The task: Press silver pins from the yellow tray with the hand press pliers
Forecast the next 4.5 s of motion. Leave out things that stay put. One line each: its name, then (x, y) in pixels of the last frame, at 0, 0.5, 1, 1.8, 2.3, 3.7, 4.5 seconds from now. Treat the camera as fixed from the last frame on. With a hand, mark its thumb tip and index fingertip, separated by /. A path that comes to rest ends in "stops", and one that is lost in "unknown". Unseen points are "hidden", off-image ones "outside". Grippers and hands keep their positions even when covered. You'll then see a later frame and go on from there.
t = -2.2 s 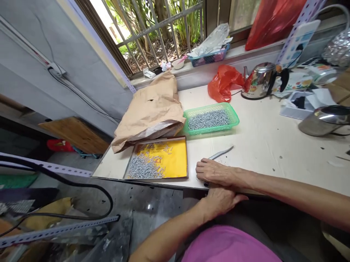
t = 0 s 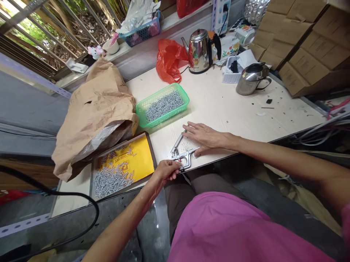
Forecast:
silver hand press pliers: (184, 151) (182, 152) (190, 147) (181, 150) (179, 151) (183, 154) (183, 153)
left hand: (185, 163)/(179, 169) (184, 163)/(179, 172) (192, 153)/(187, 141) (200, 159)/(199, 149) (212, 183)/(210, 171) (178, 164)/(174, 169) (182, 166)/(177, 171)
right hand: (195, 156)/(184, 137) (194, 153)/(189, 140) (197, 153)/(191, 140) (194, 142)/(194, 138) (179, 167)/(181, 168) (201, 154)/(198, 157) (198, 158)/(193, 151)

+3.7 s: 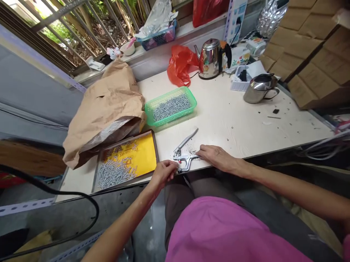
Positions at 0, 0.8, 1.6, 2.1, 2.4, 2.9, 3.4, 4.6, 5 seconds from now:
silver hand press pliers: (186, 154) (186, 154) (185, 154) (194, 152) (196, 151) (184, 151) (183, 151) (182, 158) (182, 155)
left hand: (180, 163)/(176, 168) (184, 165)/(179, 170) (183, 164)/(177, 172) (195, 157)/(194, 143) (195, 154)/(194, 150) (202, 162)/(201, 152) (213, 174)/(207, 157) (134, 154)/(135, 155) (136, 153)/(136, 154)
right hand: (204, 156)/(201, 159) (200, 160)/(196, 152) (198, 156)/(196, 146) (200, 156)/(195, 147) (200, 151)/(200, 149) (198, 146)/(196, 141) (177, 165)/(181, 168) (194, 149)/(191, 149) (198, 158)/(195, 159)

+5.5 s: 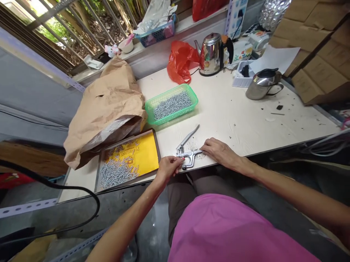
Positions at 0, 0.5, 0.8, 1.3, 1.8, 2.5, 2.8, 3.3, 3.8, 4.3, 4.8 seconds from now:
silver hand press pliers: (188, 151) (189, 149) (189, 150) (188, 151) (199, 145) (197, 142) (185, 147) (174, 152) (174, 152) (188, 149) (191, 147)
left hand: (185, 159)/(182, 164) (188, 162)/(183, 167) (188, 162)/(184, 168) (185, 162)/(182, 170) (199, 151)/(198, 138) (198, 148)/(199, 142) (211, 161)/(209, 151) (156, 166)/(159, 163) (133, 153)/(135, 155) (184, 155)/(182, 160) (187, 158)/(181, 165)
right hand: (204, 151)/(203, 153) (204, 151)/(204, 152) (204, 157)/(194, 135) (203, 153)/(199, 139) (204, 152)/(199, 140) (201, 145)/(202, 139) (198, 129)/(198, 129) (174, 159)/(176, 162) (177, 118)/(174, 117) (202, 152)/(203, 154) (201, 152)/(202, 152)

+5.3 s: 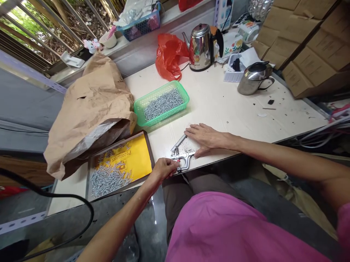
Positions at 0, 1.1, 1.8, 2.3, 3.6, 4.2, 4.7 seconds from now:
silver hand press pliers: (182, 153) (192, 147) (177, 156) (172, 153) (177, 155) (180, 155) (180, 154)
left hand: (183, 163)/(178, 169) (193, 151)/(191, 147) (206, 164)/(206, 152) (206, 183)/(207, 172) (175, 161)/(175, 165) (178, 165)/(177, 170) (178, 166)/(176, 171)
right hand: (195, 157)/(185, 135) (196, 148)/(198, 144) (193, 133)/(193, 132) (175, 171)/(178, 172) (197, 154)/(197, 156) (199, 154)/(199, 157) (195, 159)/(184, 136)

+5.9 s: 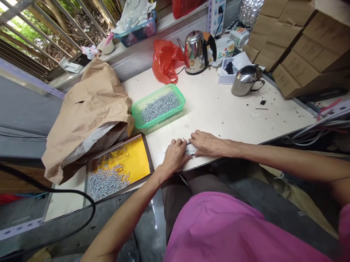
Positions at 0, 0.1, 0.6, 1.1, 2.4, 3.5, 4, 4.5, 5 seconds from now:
silver hand press pliers: (189, 149) (189, 149) (188, 151) (170, 161) (166, 164) (177, 156) (176, 157) (181, 155) (187, 152)
left hand: (190, 156)/(188, 145) (191, 154)/(188, 147) (191, 154)/(189, 146) (209, 171)/(203, 156) unknown
right hand: (196, 154)/(193, 145) (195, 151)/(194, 146) (193, 152)/(193, 144) (180, 140)/(178, 138) (181, 159)/(181, 158) (191, 157)/(194, 159) (191, 160)/(182, 140) (191, 158)/(188, 147) (194, 150)/(194, 149)

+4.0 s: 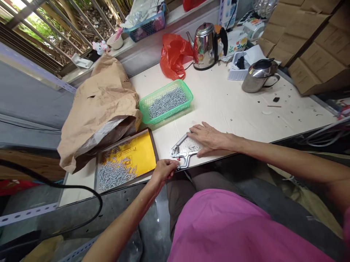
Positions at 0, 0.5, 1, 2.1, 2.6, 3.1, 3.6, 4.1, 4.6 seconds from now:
silver hand press pliers: (183, 151) (188, 149) (195, 146) (172, 150) (158, 163) stops
small silver pin: hidden hidden hidden hidden hidden hidden (124, 160) (129, 158) (136, 164)
left hand: (182, 162)/(176, 168) (186, 156)/(184, 150) (195, 150)/(193, 145) (204, 166)/(206, 156) (126, 162)/(131, 162) (126, 165)/(128, 167) (128, 162)/(130, 162) (129, 157)/(129, 160) (138, 164)/(140, 164)
right hand: (197, 156)/(188, 136) (197, 153)/(194, 143) (199, 146)/(200, 145) (170, 163)/(173, 166) (160, 109)/(156, 101) (160, 139)/(158, 140) (125, 159)/(127, 161) (131, 154)/(133, 158) (142, 153)/(137, 151)

